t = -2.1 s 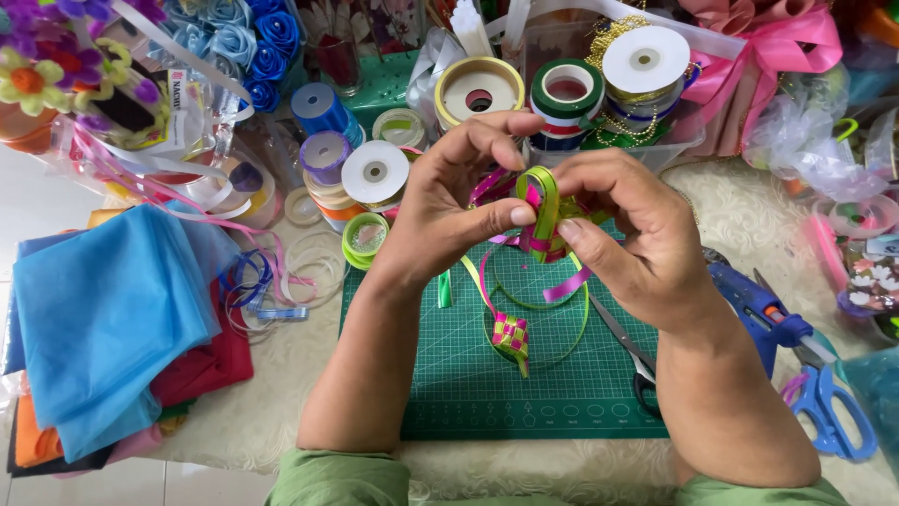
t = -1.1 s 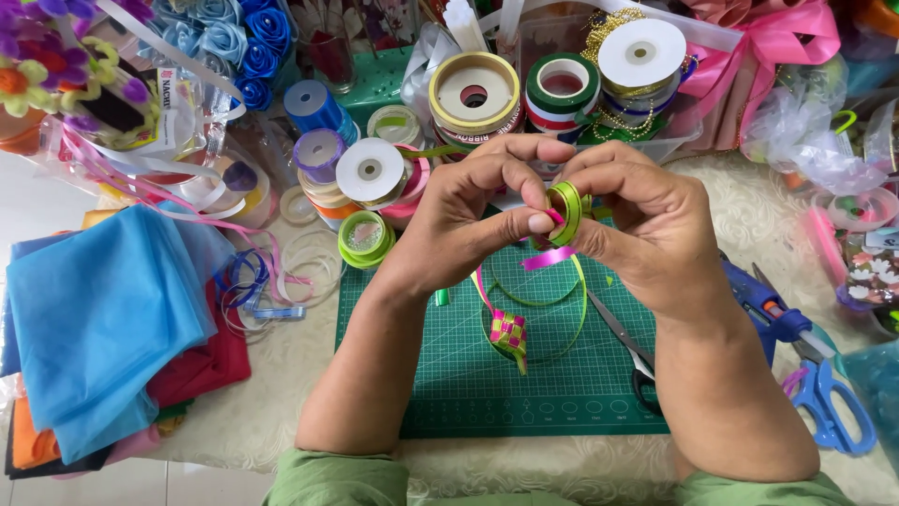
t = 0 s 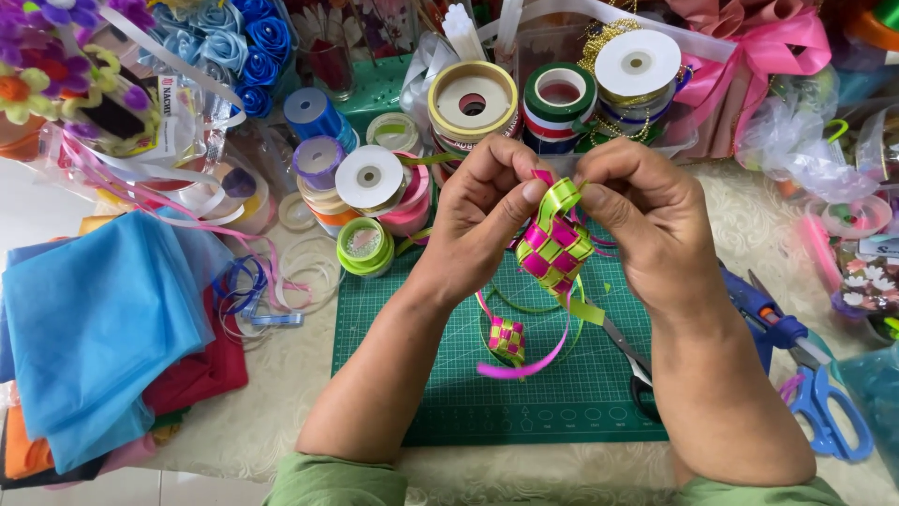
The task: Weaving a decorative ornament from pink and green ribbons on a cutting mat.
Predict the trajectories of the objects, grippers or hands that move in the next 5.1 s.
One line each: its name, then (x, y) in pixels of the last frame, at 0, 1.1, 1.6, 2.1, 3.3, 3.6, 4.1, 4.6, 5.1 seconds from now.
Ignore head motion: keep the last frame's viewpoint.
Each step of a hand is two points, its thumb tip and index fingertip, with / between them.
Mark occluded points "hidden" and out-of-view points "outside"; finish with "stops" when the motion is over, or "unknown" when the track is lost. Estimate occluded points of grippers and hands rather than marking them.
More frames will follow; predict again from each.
large pink and green woven ribbon ornament: (555, 246) (570, 251) (575, 236) (513, 184) (506, 198) (497, 196) (528, 199) (490, 191) (474, 180)
left hand: (537, 185)/(535, 184) (562, 205)/(572, 194) (562, 197)/(571, 203) (488, 185)/(488, 192) (478, 188)/(481, 198) (452, 170)/(462, 181) (519, 165)/(539, 129) (456, 138)/(490, 155) (432, 136)/(458, 148)
right hand: (583, 190)/(579, 193) (574, 205)/(578, 190) (582, 192)/(598, 166) (521, 215)/(527, 195) (515, 221)/(519, 230) (508, 231)/(515, 241) (534, 219)/(545, 243) (535, 204)/(522, 219) (498, 216)/(514, 208)

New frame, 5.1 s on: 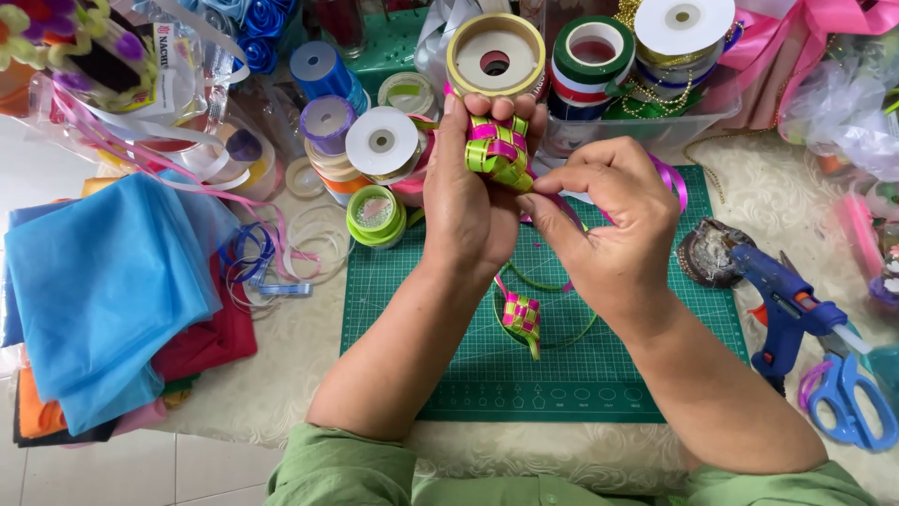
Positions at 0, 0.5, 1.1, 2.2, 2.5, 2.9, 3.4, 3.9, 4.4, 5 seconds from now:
large pink and green woven ribbon ornament: (497, 149) (429, 129) (509, 148) (552, 121) (566, 111) (589, 121) (583, 129) (594, 120) (592, 132) (590, 136)
left hand: (452, 98)/(481, 112) (373, 80)/(402, 90) (457, 92)/(487, 112) (524, 112)/(495, 37) (542, 119)/(534, 93) (573, 142)/(554, 125) (557, 136)/(544, 118) (546, 135)/(529, 68) (570, 140)/(560, 85) (545, 141)/(557, 107)
right hand: (521, 190)/(539, 181) (542, 211)/(560, 216) (521, 210)/(540, 161) (576, 126)/(592, 133) (594, 148)/(624, 126) (575, 152)/(618, 148) (586, 168)/(607, 164) (603, 145)/(625, 162) (598, 167)/(611, 177) (591, 169)/(605, 175)

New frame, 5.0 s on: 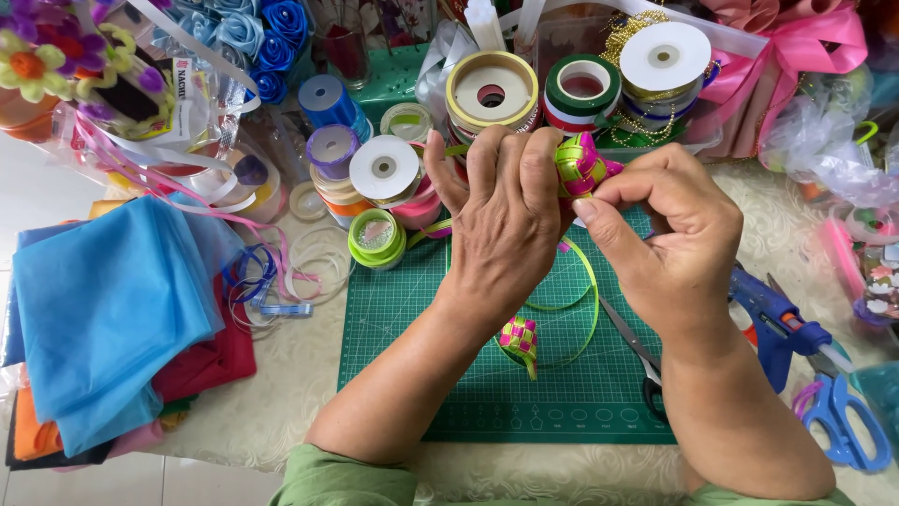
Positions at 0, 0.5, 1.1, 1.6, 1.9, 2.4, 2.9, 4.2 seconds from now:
large pink and green woven ribbon ornament: (579, 164) (544, 146) (568, 161) (573, 166) (589, 165) (608, 157) (610, 158) (577, 136)
left hand: (537, 169)/(548, 138) (563, 167)/(535, 128) (557, 181)/(569, 162) (570, 194)/(566, 163) (615, 225)/(561, 101) (610, 199)/(588, 150) (606, 196)/(587, 153) (549, 156)/(553, 116)
right hand: (580, 196)/(594, 200) (637, 187)/(635, 177) (585, 185)/(598, 173) (577, 183)/(599, 192) (612, 173)/(628, 180) (622, 173)/(637, 182) (616, 177)/(630, 196) (594, 175)/(620, 158)

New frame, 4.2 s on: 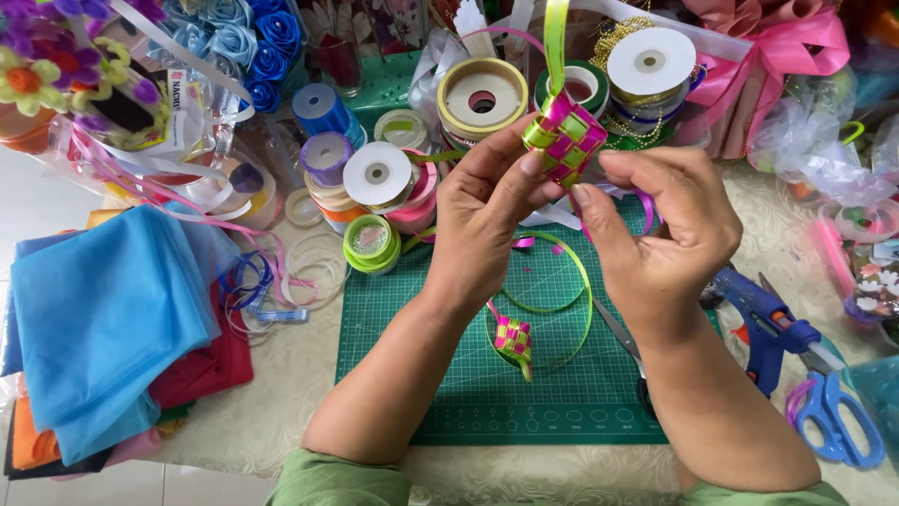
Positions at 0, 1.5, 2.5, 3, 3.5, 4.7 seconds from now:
large pink and green woven ribbon ornament: (565, 139) (564, 163) (566, 166) (567, 167) (561, 188) (571, 150)
left hand: (538, 159)/(542, 120) (580, 228)/(502, 129) (550, 209)/(520, 129) (538, 192)/(531, 116) (530, 181)/(554, 133) (532, 172)/(527, 164)
right hand: (581, 177)/(607, 161) (580, 188)/(589, 202) (573, 211)/(582, 227) (567, 219)/(583, 222) (571, 202)/(574, 190) (580, 179)/(610, 171)

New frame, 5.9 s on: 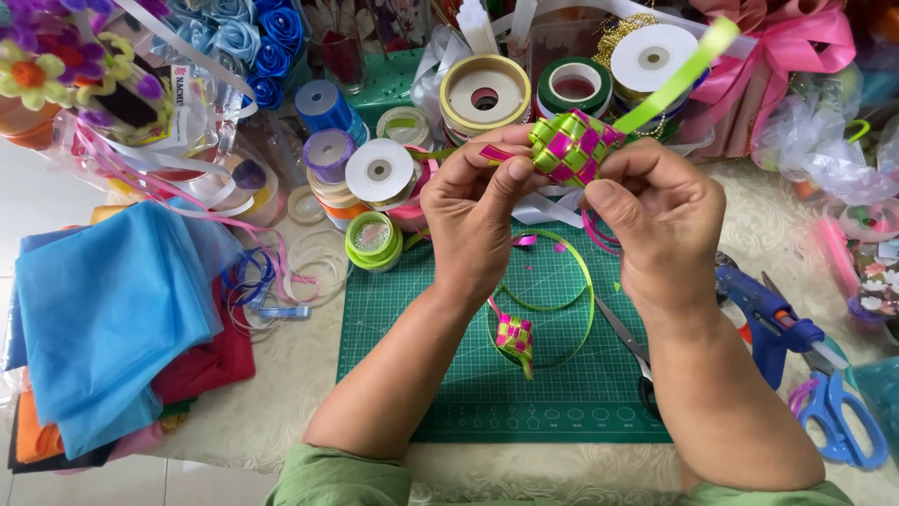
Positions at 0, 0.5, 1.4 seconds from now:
left hand: (524, 164)/(525, 155) (527, 169)/(526, 165) (573, 201)/(597, 133)
right hand: (595, 185)/(600, 176) (589, 187)/(598, 193) (579, 196)/(588, 210)

